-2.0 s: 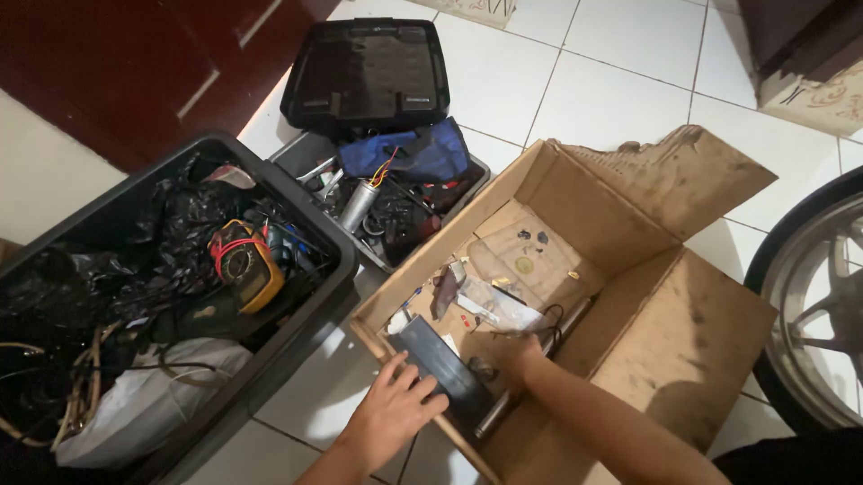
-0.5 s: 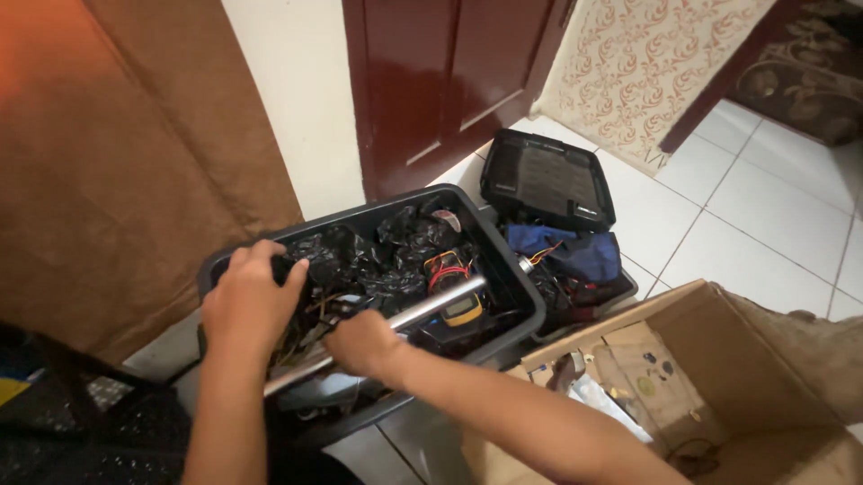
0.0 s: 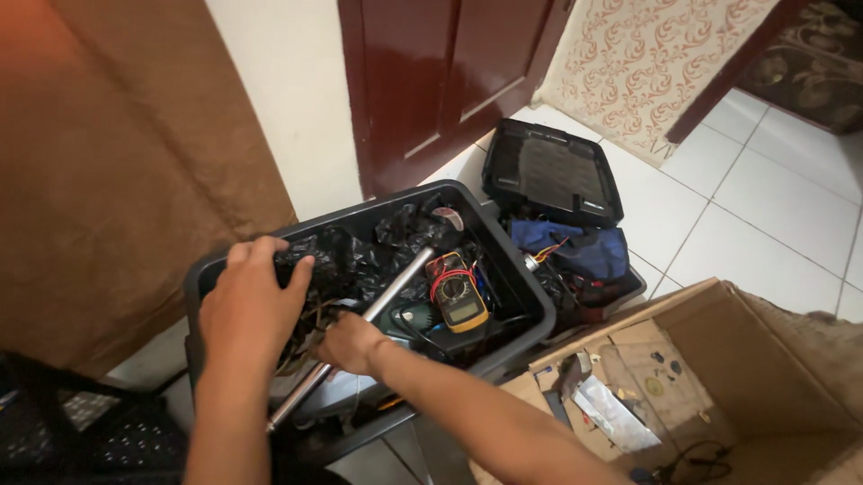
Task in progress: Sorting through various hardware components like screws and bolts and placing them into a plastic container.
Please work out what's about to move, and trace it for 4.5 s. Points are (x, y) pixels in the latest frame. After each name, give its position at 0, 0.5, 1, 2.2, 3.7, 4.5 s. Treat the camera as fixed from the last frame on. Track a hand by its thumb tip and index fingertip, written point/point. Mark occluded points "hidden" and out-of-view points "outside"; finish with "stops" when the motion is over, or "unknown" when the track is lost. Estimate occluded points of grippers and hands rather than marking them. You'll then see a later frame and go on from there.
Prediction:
chrome metal tube: (351, 339) (348, 355) (325, 351) stops
left hand: (307, 261)/(281, 251) (310, 266)/(284, 247) (368, 286)/(355, 259) (553, 483)/(568, 479) outside outside
right hand: (331, 358)/(335, 357) (337, 363)/(329, 359) (516, 360)/(511, 349) (604, 478)/(602, 459) (588, 411)/(599, 409) (549, 443)/(554, 430)

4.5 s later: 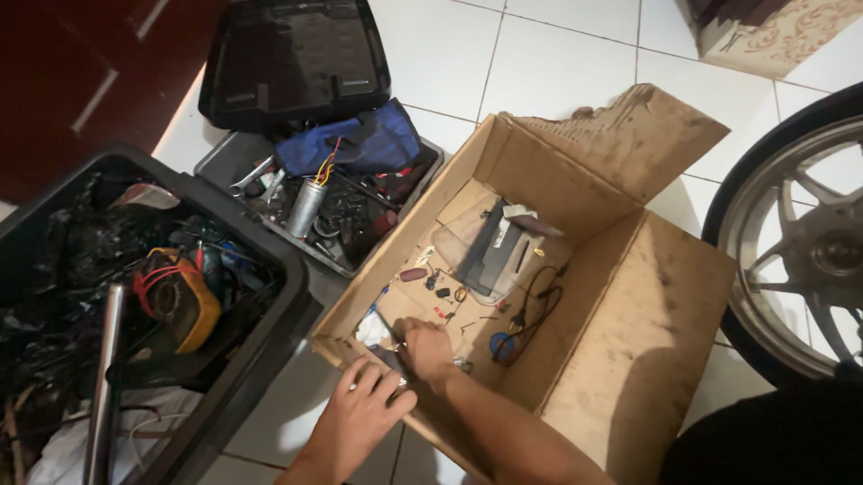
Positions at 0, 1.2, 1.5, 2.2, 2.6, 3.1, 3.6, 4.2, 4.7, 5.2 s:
open cardboard box: (519, 283) (519, 283) (519, 283) (519, 283) (519, 283) (519, 283) (519, 283) (519, 283) (519, 283) (487, 332)
thin black cable: (537, 303) (548, 331) (529, 311) (232, 381) outside outside (29, 475) stops
small white metal plate: (416, 357) (416, 357) (416, 357) (416, 357) (416, 357) (416, 357) (416, 357) (399, 380) (425, 371) outside
left hand: (393, 408)/(402, 397) (395, 413)/(412, 398) (388, 452)/(411, 382) (167, 359)/(147, 322) outside (15, 367)/outside (339, 439)/(381, 401) (360, 435)/(370, 421) (370, 421)/(382, 402) (346, 412)/(362, 384)
right hand: (402, 346)/(403, 332) (531, 352)/(532, 331) (508, 306)/(505, 304) (253, 335)/(233, 342) outside outside (528, 356)/(529, 336) (412, 380)/(412, 354) (432, 356)/(434, 336) (411, 459)/(389, 406)

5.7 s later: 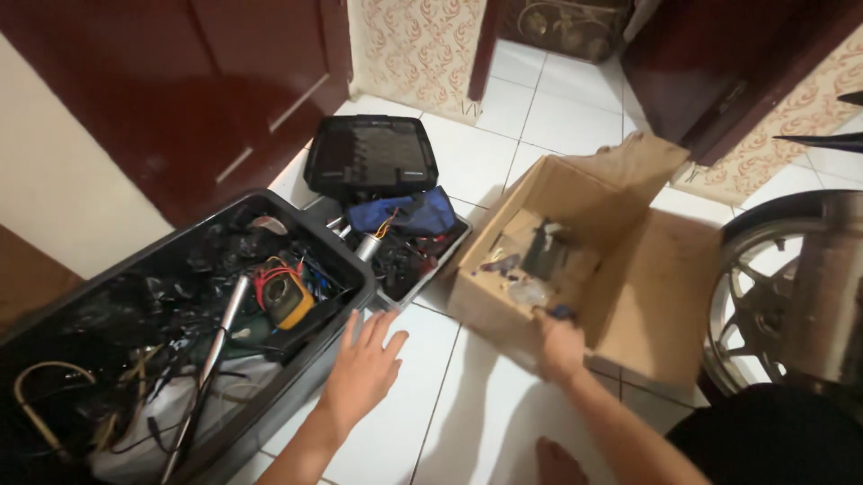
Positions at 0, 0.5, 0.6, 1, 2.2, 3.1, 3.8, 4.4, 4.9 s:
open cardboard box: (580, 269) (574, 217) (569, 212) (505, 182) stops
folded gray sheet: hidden hidden hidden hidden outside hidden hidden (27, 429) (197, 365)
left hand: (400, 367)/(403, 340) (346, 340)/(336, 290) (344, 342)/(331, 286) (319, 372)/(283, 308) outside outside unknown
right hand: (546, 359)/(534, 315) (529, 282)/(532, 252) (493, 290)/(487, 255) (423, 329)/(414, 288) outside outside unknown

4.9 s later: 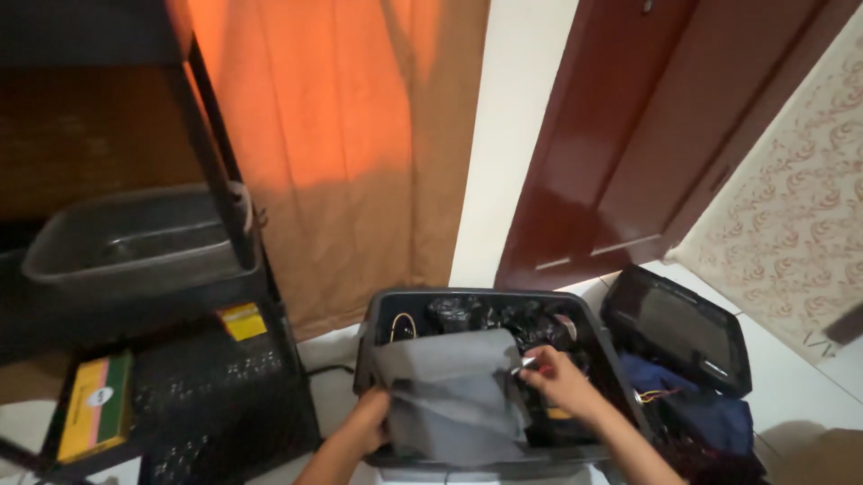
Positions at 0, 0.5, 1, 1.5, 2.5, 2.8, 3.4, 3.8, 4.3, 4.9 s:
folded gray sheet: (449, 397) (464, 392) (463, 382) (453, 379) outside stops
left hand: (401, 379)/(409, 379) (403, 368)/(392, 346) (412, 410)/(407, 362) (404, 391)/(400, 361) outside outside unknown
right hand: (522, 375)/(524, 355) (473, 407)/(467, 359) (461, 399)/(463, 356) (464, 409)/(464, 356) outside outside outside outside outside (286, 368)/(264, 361)

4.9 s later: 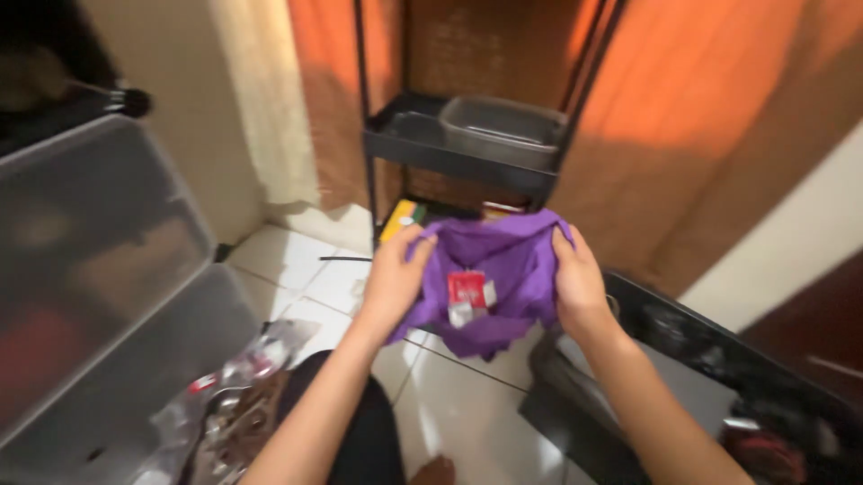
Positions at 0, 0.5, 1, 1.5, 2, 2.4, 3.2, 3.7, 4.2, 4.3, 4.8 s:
purple fabric bag: (485, 283) (609, 361) (545, 371) stops
brown cloth bag: (249, 418) (249, 418) (249, 418) (271, 425) (275, 419) (267, 431) (265, 434) (266, 444) (244, 480) (240, 483) (256, 479)
left hand: (430, 239)/(428, 238) (577, 343)/(576, 348) (228, 391)/(233, 382) outside/(224, 460) (258, 456)/(253, 445) (292, 470)/(287, 469) (205, 478)/(204, 469) outside/(218, 482) outside outside outside
right hand: (556, 229)/(541, 219) (634, 326)/(635, 323) (326, 358)/(318, 315) (319, 446)/(330, 424) (307, 440)/(319, 424) (310, 437)/(325, 419) (305, 369)/(308, 368) (308, 360)/(306, 360) (279, 437)/(283, 430) (287, 468)/(287, 449) (255, 419)/(246, 397)

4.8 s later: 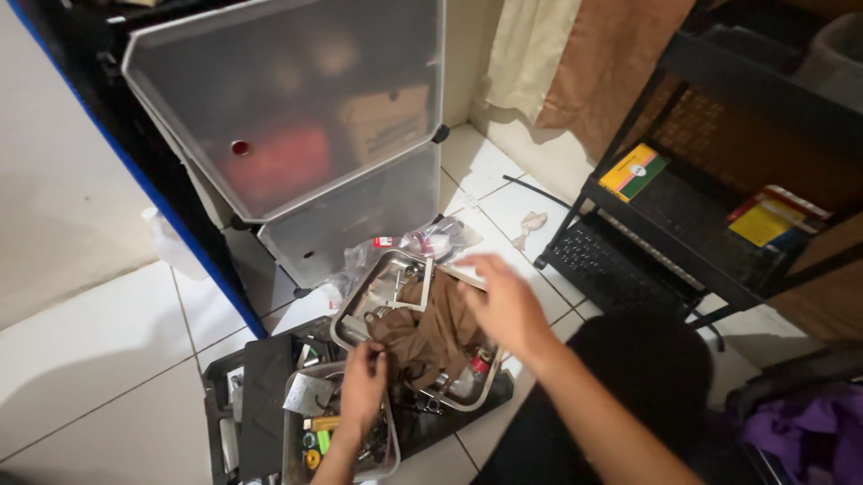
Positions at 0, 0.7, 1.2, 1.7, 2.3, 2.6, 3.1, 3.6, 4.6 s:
brown cloth bag: (429, 334) (432, 326) (432, 326) (432, 326) (432, 326) (432, 326) (432, 326) (432, 326) (519, 357)
steel tray of tools: (421, 330) (421, 330) (421, 330) (421, 330) (430, 346) (434, 319) (427, 318) (433, 317) (482, 343)
left hand: (379, 354)/(375, 347) (393, 346)/(389, 334) outside (265, 466)/(249, 454) (312, 369)/(311, 363) (268, 363)/(271, 351) (295, 438)/(290, 419) (347, 407)/(320, 388) (365, 338)/(349, 334)
right hand: (464, 288)/(460, 266) (560, 290)/(550, 281) (383, 314)/(372, 306) (484, 311)/(484, 295) (496, 345)/(509, 334) (483, 348)/(500, 348) (464, 363)/(469, 352) (470, 358)/(471, 354) (545, 410)/(553, 394)

